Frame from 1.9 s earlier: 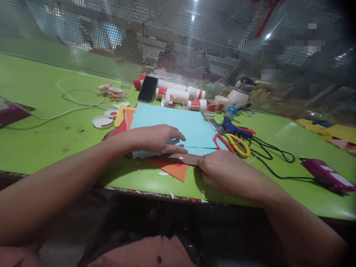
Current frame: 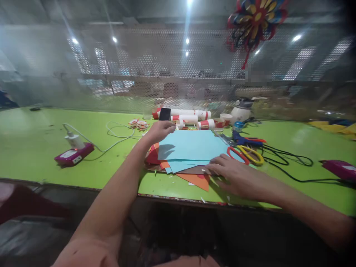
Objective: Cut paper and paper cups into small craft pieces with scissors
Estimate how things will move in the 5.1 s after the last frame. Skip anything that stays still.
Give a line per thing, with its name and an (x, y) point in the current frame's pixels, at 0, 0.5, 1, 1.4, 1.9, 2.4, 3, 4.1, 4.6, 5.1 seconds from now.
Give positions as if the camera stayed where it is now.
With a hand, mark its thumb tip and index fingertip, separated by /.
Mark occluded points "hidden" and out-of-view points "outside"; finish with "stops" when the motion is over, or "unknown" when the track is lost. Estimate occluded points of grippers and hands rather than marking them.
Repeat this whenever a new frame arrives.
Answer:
orange paper sheet: (196, 180) (196, 180) (196, 180) (196, 180) (186, 173) (190, 177) (210, 190) (203, 191) (231, 186) (240, 151)
stack of light blue paper sheets: (190, 147) (190, 147) (192, 145) (192, 145) (194, 145) (194, 146) (192, 146) (183, 145) stops
left hand: (175, 128)/(176, 130) (184, 146)/(183, 144) (189, 180)/(196, 162) (174, 167)/(186, 166) (177, 159)/(180, 160) (177, 157)/(179, 159) (191, 170)/(196, 165) (213, 220)/(227, 217) (154, 178)/(165, 176) (167, 177)/(171, 178)
right hand: (218, 180)/(210, 177) (211, 170)/(201, 167) (211, 165)/(205, 162) (213, 172)/(204, 167) (207, 173)/(201, 172) (224, 194)/(213, 189) (258, 208)/(248, 203) (255, 212)/(244, 204) (287, 204)/(280, 193) (284, 177)/(288, 175)

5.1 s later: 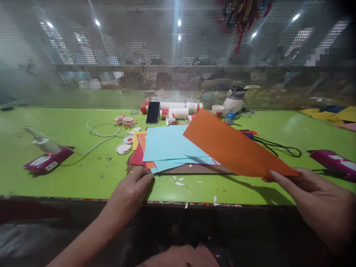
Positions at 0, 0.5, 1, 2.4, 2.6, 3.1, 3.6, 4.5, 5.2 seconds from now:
orange paper sheet: (229, 147) (186, 143) stops
left hand: (149, 181)/(155, 181) (176, 174)/(183, 155) (180, 166)/(181, 169) (180, 159)/(177, 164) (180, 158)/(177, 163) (180, 158)/(177, 163) (179, 158)/(176, 163) (177, 159)/(174, 164) (183, 165)/(188, 166)
right hand: (272, 174)/(275, 172) (205, 162)/(202, 167) (207, 160)/(204, 160) (201, 160)/(202, 164) (201, 158)/(203, 163) (201, 159)/(205, 162) (200, 159)/(207, 162) (201, 160)/(205, 162) (202, 159)/(200, 159)

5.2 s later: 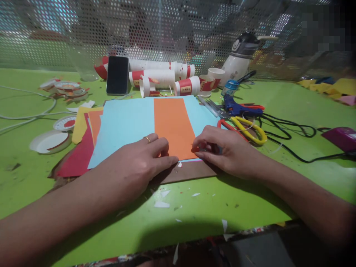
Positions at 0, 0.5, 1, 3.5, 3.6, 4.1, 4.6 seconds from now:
right hand: (198, 151)/(195, 152) (199, 168)/(185, 161) (200, 162)/(185, 155) (203, 169)/(200, 157) (203, 170)/(200, 158) (200, 170)/(200, 159) (200, 138)/(204, 142)

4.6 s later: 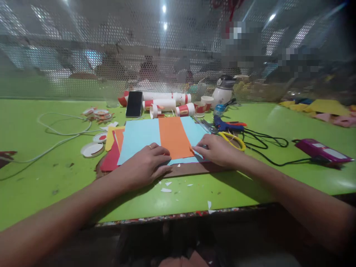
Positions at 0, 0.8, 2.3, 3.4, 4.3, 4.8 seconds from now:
orange paper sheet: (175, 137) (174, 132) (176, 128) (168, 130) (168, 130) (163, 131)
scissors with red and yellow handles: (224, 136) (224, 136) (224, 136) (224, 136) (214, 136) (229, 136)
left hand: (172, 168)/(173, 164) (152, 140)/(154, 138) (171, 135)/(167, 139) (166, 133)/(162, 137) (160, 131)/(156, 135) (156, 131)/(152, 133)
right hand: (193, 146)/(198, 150) (183, 137)/(182, 137) (179, 135)/(179, 144) (185, 132)/(185, 149) (219, 141)/(218, 137) (223, 136)/(220, 135)

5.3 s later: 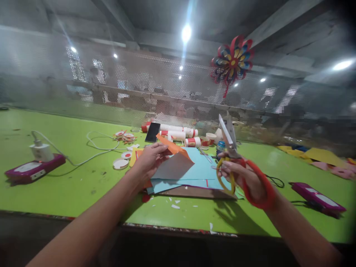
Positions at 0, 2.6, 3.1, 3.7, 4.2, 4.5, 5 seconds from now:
orange paper sheet: (174, 148) (177, 131) (173, 132) (167, 123) (176, 135) (179, 141) (175, 141)
scissors with red and yellow handles: hidden (196, 169) (213, 183) (181, 178) (189, 176) (195, 176) (198, 180)
left hand: (170, 148)/(166, 149) (171, 143)/(168, 144) (165, 147)/(161, 146) (160, 139)/(157, 139) (170, 148)/(167, 149) (173, 153)/(170, 155) (170, 153)/(166, 155)

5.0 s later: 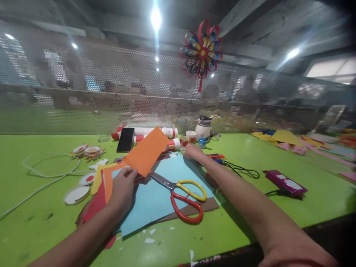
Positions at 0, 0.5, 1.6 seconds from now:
orange paper sheet: (147, 151) (132, 145) (138, 145)
translucent glue stick: hidden (174, 154) (141, 189)
left hand: (142, 169)/(138, 171) (131, 162)/(127, 164) (134, 154)/(131, 157)
right hand: (184, 154)/(186, 150) (174, 159)/(175, 157) (182, 199)/(175, 186)

